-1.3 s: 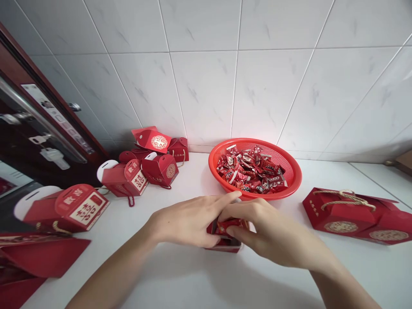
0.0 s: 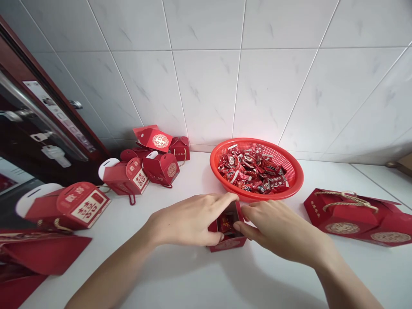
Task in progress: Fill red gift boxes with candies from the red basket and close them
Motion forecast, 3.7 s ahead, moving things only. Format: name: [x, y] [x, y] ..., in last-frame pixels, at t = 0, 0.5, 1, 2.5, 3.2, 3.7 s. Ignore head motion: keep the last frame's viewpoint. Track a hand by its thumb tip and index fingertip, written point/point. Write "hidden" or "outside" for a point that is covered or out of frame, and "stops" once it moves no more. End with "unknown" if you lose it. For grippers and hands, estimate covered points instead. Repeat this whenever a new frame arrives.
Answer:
small red gift box: [228, 232] [221, 232] [229, 235] [247, 237] [326, 225] [394, 222]
left hand: [220, 233]/[236, 213] [203, 242]/[215, 229] [234, 241]/[232, 214] [237, 252]/[232, 234] [281, 273]/[279, 232] [271, 263]/[276, 239]
right hand: [240, 220]/[255, 235] [249, 219]/[264, 237] [237, 238]/[246, 235] [253, 243]/[244, 243] [268, 229]/[260, 229] [303, 202]/[297, 205]

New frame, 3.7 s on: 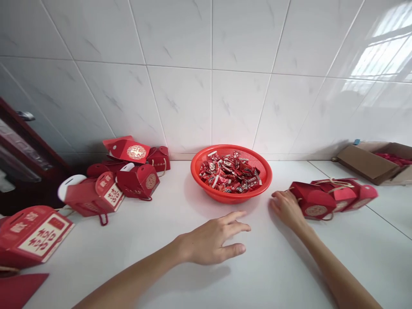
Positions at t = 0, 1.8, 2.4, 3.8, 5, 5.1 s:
red gift box with gold emblem and red cord: [129, 150] hidden [212, 240] [224, 239] [221, 226] [224, 219]
right hand: [275, 197]/[272, 201] [245, 228]/[260, 239] [262, 204]/[261, 212] [255, 237]/[240, 228] [238, 182]/[235, 180] [237, 176]/[237, 176]

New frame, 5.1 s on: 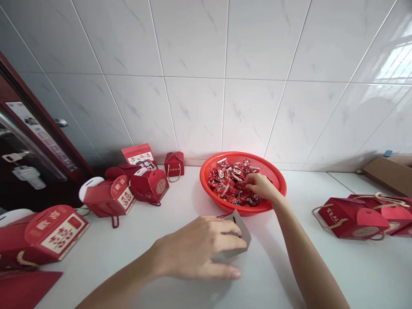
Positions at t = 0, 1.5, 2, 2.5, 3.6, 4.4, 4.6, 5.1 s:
red gift box with gold emblem and red cord: [233, 235] [224, 240] stops
red candy packet with gold lettering: [248, 185] [233, 174] [234, 177] [235, 177] [232, 170] [229, 169] stops
red candy with white label: hidden hidden hidden hidden [260, 167] [234, 180] [234, 178] [233, 176]
left hand: [241, 276]/[247, 254] [231, 171]/[231, 177] unknown
right hand: [247, 185]/[247, 186] [241, 178]/[248, 185] [238, 189]/[240, 192] [244, 177]/[247, 189] [262, 165]/[268, 166] [235, 179]/[240, 175] [248, 170]/[248, 171] [252, 203]/[248, 198]

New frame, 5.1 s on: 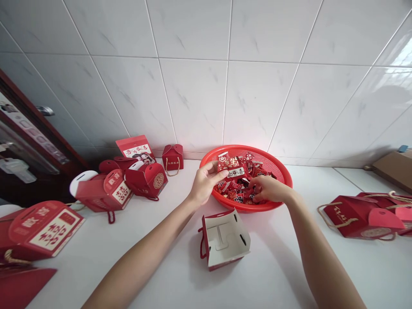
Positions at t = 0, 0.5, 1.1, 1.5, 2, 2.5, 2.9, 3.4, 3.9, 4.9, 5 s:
red candy packet with gold lettering: [228, 163] [226, 161] [224, 159] [222, 159] [216, 155] [216, 155] [215, 155] [217, 155] stops
red candy with white label: [235, 173] [234, 170] [232, 170] [230, 168] [223, 161] [223, 160] [222, 160] [224, 162] stops
left hand: [231, 171]/[228, 163] [230, 170]/[225, 162] [227, 168]/[224, 160] [226, 167]/[222, 161] [219, 161]/[215, 158] [218, 162]/[215, 157] [218, 161]/[216, 156] [220, 163]/[216, 157] stops
right hand: [255, 200]/[250, 194] [263, 165]/[266, 163] [269, 161]/[273, 162] [251, 168]/[252, 173] [254, 170]/[257, 170] [258, 173]/[258, 175] [254, 172]/[252, 167] [256, 176]/[250, 164] [264, 164]/[260, 161] [265, 200]/[263, 191] [265, 198]/[263, 189]

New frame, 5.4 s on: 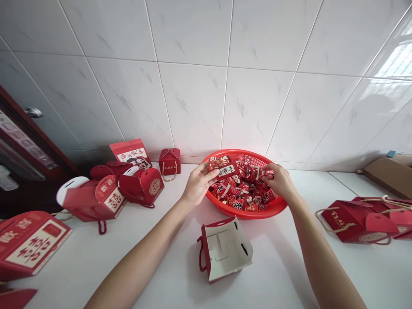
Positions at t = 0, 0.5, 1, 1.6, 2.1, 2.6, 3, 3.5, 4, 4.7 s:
right hand: [263, 177]/[262, 172] [253, 180]/[256, 185] [255, 178]/[252, 176] [272, 194]/[265, 197] [266, 204]/[266, 199] [264, 187]/[256, 177] [259, 184]/[253, 176] [256, 188]/[250, 183] [261, 182]/[255, 180] [246, 207]/[243, 199]

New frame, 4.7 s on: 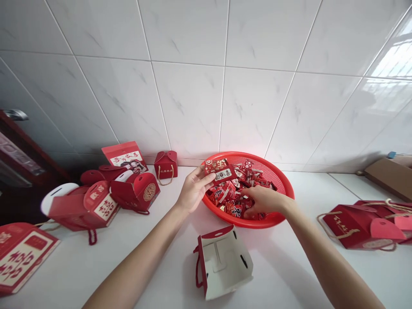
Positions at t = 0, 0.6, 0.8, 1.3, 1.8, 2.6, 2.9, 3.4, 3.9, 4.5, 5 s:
right hand: [246, 212]/[243, 204] [254, 178]/[249, 175] [258, 174]/[250, 168] [251, 211]/[249, 203] [244, 188]/[245, 186] [241, 182]/[246, 189] [241, 176]/[245, 190] [242, 186]/[248, 185] [248, 201]/[247, 191] [256, 206]/[253, 202] [244, 189]/[248, 191]

